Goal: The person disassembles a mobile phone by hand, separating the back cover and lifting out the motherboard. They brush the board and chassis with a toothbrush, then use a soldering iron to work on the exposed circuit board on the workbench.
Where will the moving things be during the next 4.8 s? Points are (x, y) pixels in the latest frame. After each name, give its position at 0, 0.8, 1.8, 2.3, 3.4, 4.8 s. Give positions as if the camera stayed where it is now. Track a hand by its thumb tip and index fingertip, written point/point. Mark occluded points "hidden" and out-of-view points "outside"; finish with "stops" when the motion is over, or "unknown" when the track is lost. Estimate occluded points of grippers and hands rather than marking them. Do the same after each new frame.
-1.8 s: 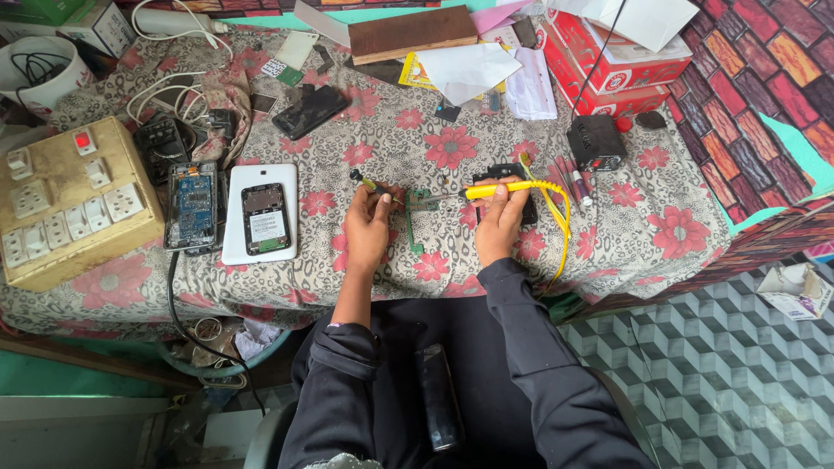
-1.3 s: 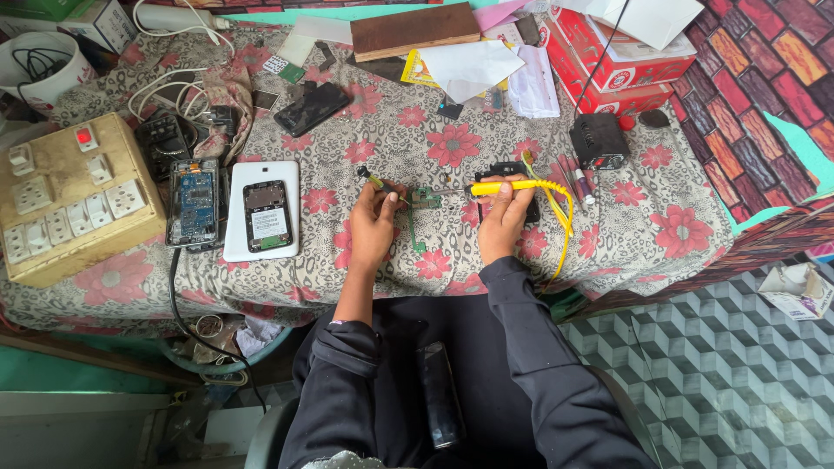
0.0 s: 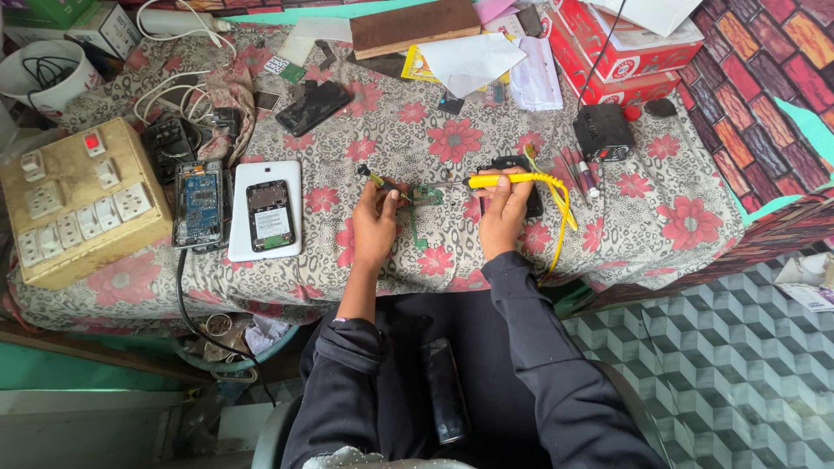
right hand: (505, 177)/(502, 171) (504, 178)/(502, 172) (515, 181)/(513, 172) (519, 182)/(516, 173) (513, 181)/(509, 172) (489, 185)/(493, 178)

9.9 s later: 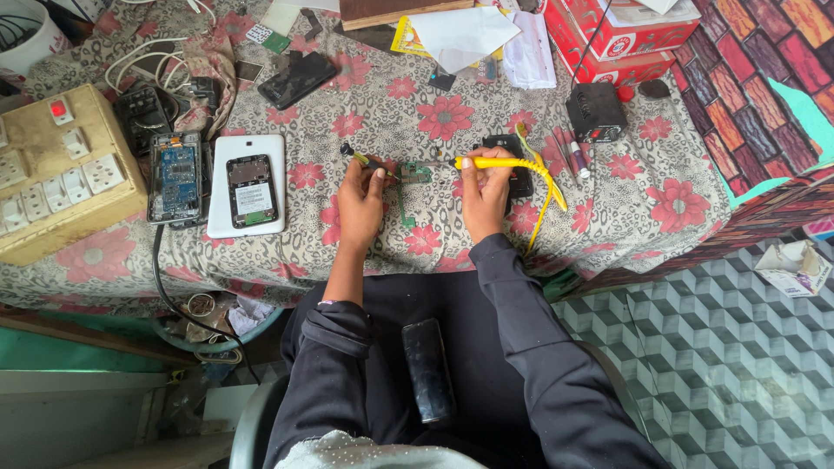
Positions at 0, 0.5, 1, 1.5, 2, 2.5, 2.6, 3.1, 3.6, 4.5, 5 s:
right hand: (467, 163)/(484, 155) (471, 165)/(493, 143) (475, 168)/(497, 139) (474, 167)/(495, 140) (473, 163)/(497, 139) (486, 162)/(510, 144) (486, 163)/(510, 144) (483, 163)/(505, 145) (483, 164)/(502, 148) (481, 164)/(499, 149) (487, 168)/(506, 150)

